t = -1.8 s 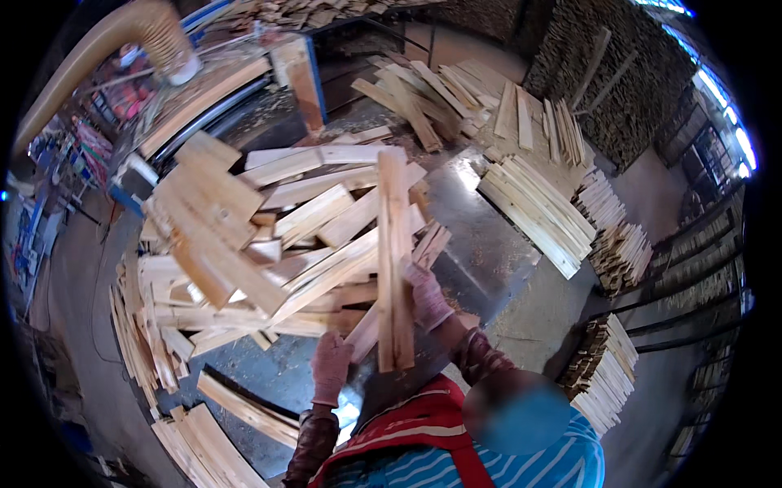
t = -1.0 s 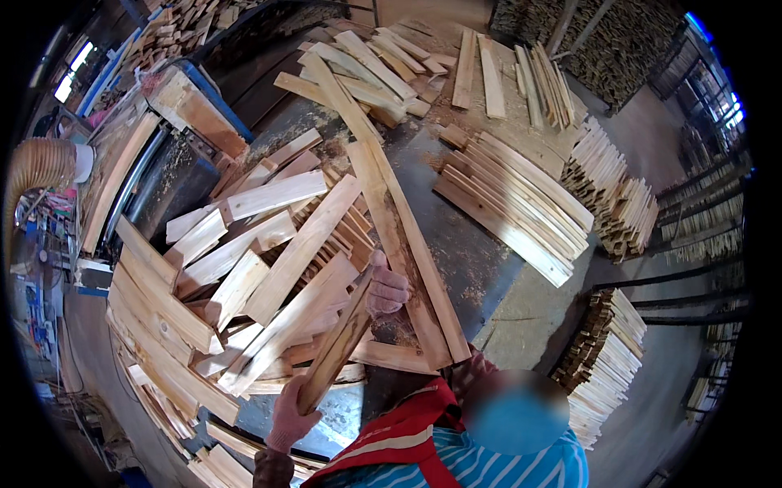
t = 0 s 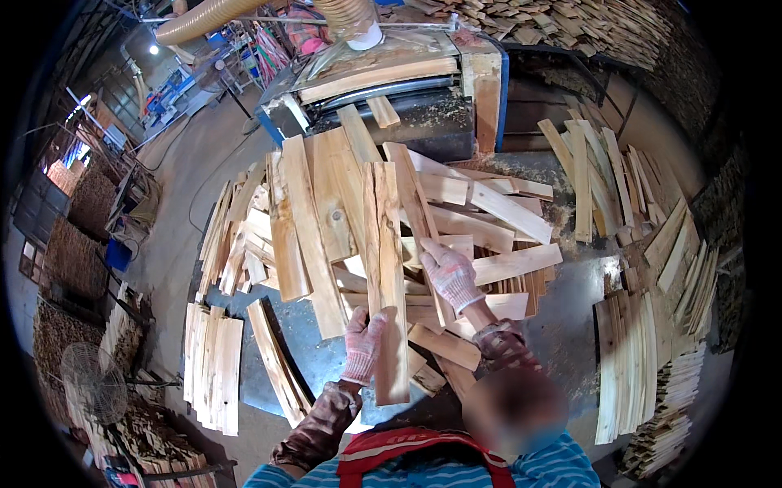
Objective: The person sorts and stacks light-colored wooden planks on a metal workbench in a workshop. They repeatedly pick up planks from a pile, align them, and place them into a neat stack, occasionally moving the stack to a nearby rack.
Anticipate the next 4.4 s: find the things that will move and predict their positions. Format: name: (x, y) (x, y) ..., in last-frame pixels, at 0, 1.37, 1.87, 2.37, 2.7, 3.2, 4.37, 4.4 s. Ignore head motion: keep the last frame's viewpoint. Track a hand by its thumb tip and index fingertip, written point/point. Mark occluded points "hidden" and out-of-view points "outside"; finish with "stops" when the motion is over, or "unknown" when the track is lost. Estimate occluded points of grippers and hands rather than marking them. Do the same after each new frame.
bark-streaked wooden plank: (389, 281) (431, 262) (579, 315) hidden hidden hidden hidden hidden
wooden plank with round knot: (332, 195) (332, 195) (332, 195) (311, 212) (285, 239) (294, 353) (287, 362) (287, 362)
left hand: (382, 314)/(382, 314) (447, 327)/(445, 313) (353, 295)/(349, 290) (328, 246)/(342, 246) (294, 312)/(305, 304) (316, 410)/(311, 411) (253, 384)/(255, 383) (254, 385)/(252, 385)
right hand: (423, 255)/(429, 243) (549, 325)/(553, 308) (565, 356)/(581, 340) (542, 312)/(553, 293) (366, 297)/(378, 253) (372, 332)/(387, 292) (327, 339)/(320, 302) (329, 349)/(323, 312)

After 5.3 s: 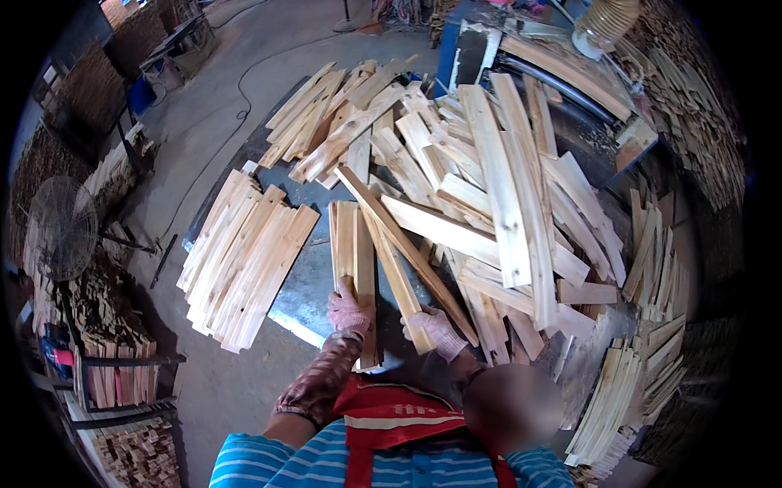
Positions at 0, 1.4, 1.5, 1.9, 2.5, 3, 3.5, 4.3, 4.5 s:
wooden plank with round knot: (363, 287) (388, 312) (391, 308) (386, 301) (378, 294) stops
long tan wooden plank: (409, 250) (409, 250) (409, 250) (409, 250) (413, 291) (357, 277) (352, 278) (314, 268) (277, 286)
pale wooden plank: (442, 229) (442, 229) (442, 229) (442, 229) (442, 229) (426, 207) (432, 241) (454, 277) (448, 278)
left hand: (370, 308)/(343, 281) (378, 322)/(355, 311) (383, 327)/(363, 317) (384, 339)/(364, 321) (405, 288)/(404, 283) (353, 295)/(353, 283) (348, 310)/(343, 297) (295, 314)/(291, 305) (247, 315)/(240, 308)
right hand: (411, 322)/(406, 315) (569, 382)/(564, 377) (495, 370)/(491, 356) (438, 310)/(444, 289) (429, 279)/(431, 272) (459, 231)/(453, 210) (433, 265)/(438, 244) (516, 298)/(508, 280) (486, 317)/(488, 291)

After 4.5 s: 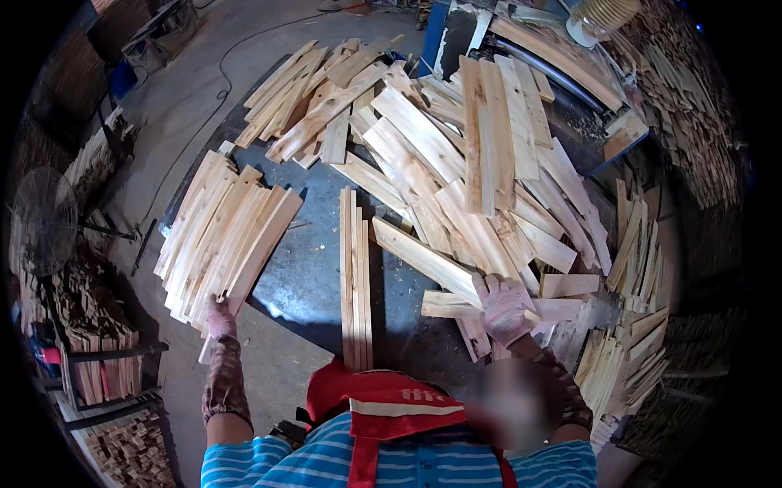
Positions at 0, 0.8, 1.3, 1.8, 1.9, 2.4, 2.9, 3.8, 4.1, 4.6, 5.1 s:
pale wooden plank: (430, 262) (356, 249) (331, 256) (344, 273) (331, 272) (366, 271) hidden hidden hidden hidden hidden
narrow tan wooden plank: (473, 137) (472, 131) (452, 210) (404, 295) (387, 274) hidden hidden hidden hidden hidden hidden
brownish wooden plank: (497, 137) (497, 137) (497, 137) (497, 137) (497, 137) (497, 137) (501, 164) (346, 53) (384, 93) hidden hidden
whitish plank with dark knot: hidden (513, 141) (513, 141) (513, 141) (513, 141) (513, 141) (513, 141) (513, 141) (471, 143) (425, 197) (329, 270)
long smooth yellowish plank: hidden hidden (534, 115) (534, 115) (534, 115) (534, 115) (534, 115) (521, 142) (543, 189) (563, 249) (535, 253)
left hand: (225, 300)/(217, 292) (347, 248)/(371, 247) (305, 251)/(349, 260) (347, 283)/(335, 275) (336, 284)/(327, 276) (461, 295)/(447, 259) (468, 193)/(466, 192) (347, 89)/(364, 89) (461, 214)/(452, 207) (376, 257)/(375, 240) (332, 315)/(331, 305)
right hand: (469, 304)/(471, 276) (446, 205)/(476, 173) (472, 307)/(481, 283) (428, 376)/(432, 358) (407, 366)/(406, 344) (476, 323)/(498, 299) (549, 418)/(553, 419) (506, 213)/(524, 197) (509, 272)/(538, 248) (517, 321)/(541, 303) (403, 344)/(417, 327)

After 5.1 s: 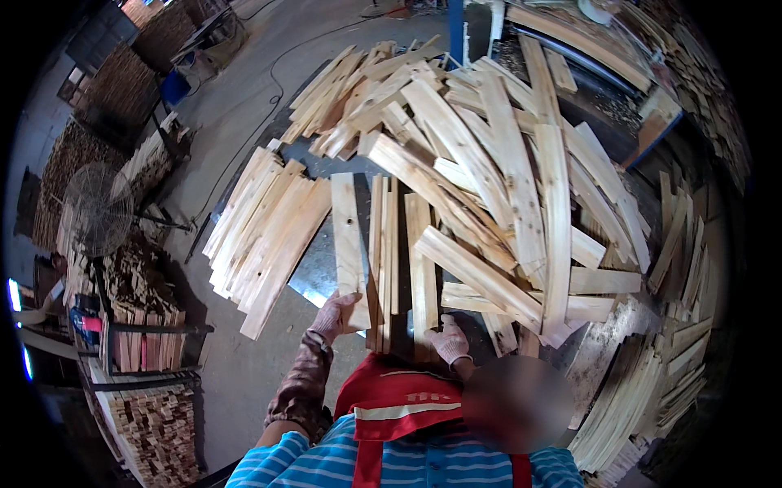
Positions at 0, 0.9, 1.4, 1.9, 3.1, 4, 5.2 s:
whitish plank with dark knot: (349, 250) (315, 236) (320, 237) (323, 239) (295, 243) hidden hidden
long smooth yellowish plank: (555, 226) (555, 226) (555, 226) (555, 226) (555, 226) (555, 226) (538, 286)
wide tan wooden plank: (479, 278) (479, 278) (479, 278) (416, 241) (350, 262) (366, 273) hidden
light brown wooden plank: hidden hidden hidden hidden (487, 168) (408, 241) (330, 216)
left hand: (356, 296)/(358, 289) (298, 288)/(300, 283) (313, 282)/(317, 286) (308, 283)/(310, 284) (351, 263)/(353, 260) (365, 248)/(358, 228) (326, 223)/(330, 215)
right hand: (427, 332)/(444, 316) (397, 323)/(403, 315) (513, 307)/(533, 280) (440, 247)/(409, 260) (471, 277)/(487, 248) (397, 289)/(411, 273) (490, 329)/(526, 324)

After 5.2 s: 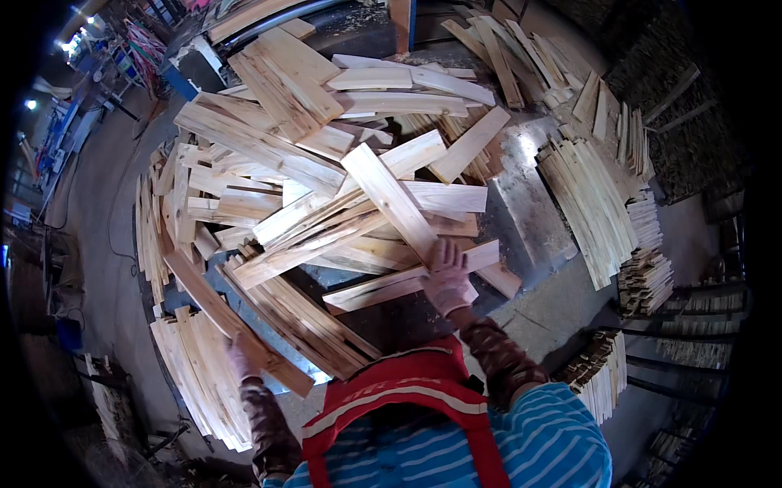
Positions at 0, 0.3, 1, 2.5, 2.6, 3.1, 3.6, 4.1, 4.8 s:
long smooth yellowish plank: (403, 217) (397, 217) (459, 209) (340, 165) (338, 169) (345, 181) (346, 173) (339, 195) (206, 322)
light brown wooden plank: (232, 323) (236, 365) (236, 365) hidden hidden hidden hidden hidden hidden
dark-streaked wooden plank: (305, 250) (305, 250) (340, 251) (187, 356) (180, 357) (200, 341) (178, 369) (204, 375) hidden
left hand: (237, 329)/(234, 321) (279, 328)/(276, 319) (289, 269)/(293, 269) (233, 329)/(242, 316) (237, 322)/(239, 308) (268, 270)/(249, 254) (238, 283)/(264, 257) (254, 340)/(254, 331) (222, 304)/(235, 292)
right hand: (422, 273)/(442, 240) (438, 287)/(456, 247) (483, 240)/(482, 232) (353, 143)/(349, 137) (349, 143)/(347, 138) (355, 164)/(351, 154) (361, 214)/(379, 163) (374, 210)/(376, 206) (261, 271)/(246, 239)

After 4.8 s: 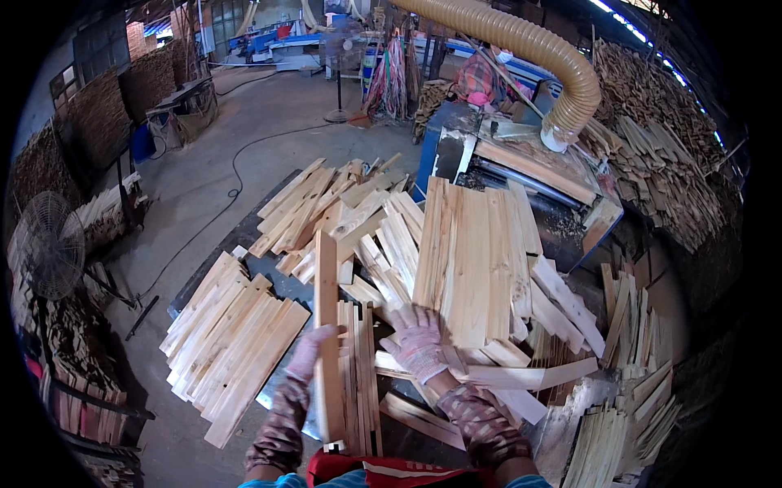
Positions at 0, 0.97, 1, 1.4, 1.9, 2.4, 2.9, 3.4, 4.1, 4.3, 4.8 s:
long smooth yellowish plank: (328, 335) (399, 276) (399, 281) (318, 314) (308, 363) (324, 347) hidden hidden hidden hidden hidden
reddish-grained wooden plank: (433, 244) (433, 244) (433, 244) (433, 244) (454, 286) (411, 301) (300, 355) (331, 351) hidden hidden hidden
light wooden plank: hidden (463, 274) (463, 274) (463, 274) (463, 274) (463, 274) (470, 279) (459, 304) (436, 321) (445, 301) (267, 346)
knotty light wooden plank: hidden hidden hidden hidden hidden (493, 291) (493, 291) (493, 291) (481, 317) (456, 311) (279, 351)
left hand: (332, 329)/(342, 330) (380, 332)/(383, 318) (390, 331)/(393, 313) (307, 393)/(311, 363) (314, 413)/(308, 396) (385, 364)/(387, 347) (300, 414)/(295, 402) (408, 359)/(404, 338) (397, 368)/(396, 357) (409, 361)/(413, 352) (266, 405)/(261, 392)
right hand: (384, 341)/(397, 313) (385, 369)/(391, 345) (371, 379)/(373, 356) (418, 352)/(431, 318) (487, 356)/(488, 344) (367, 412)/(379, 381) (459, 355)/(476, 333) (398, 393)/(405, 371) (440, 384)/(440, 367) (394, 403)/(406, 375) (440, 374)/(455, 345)

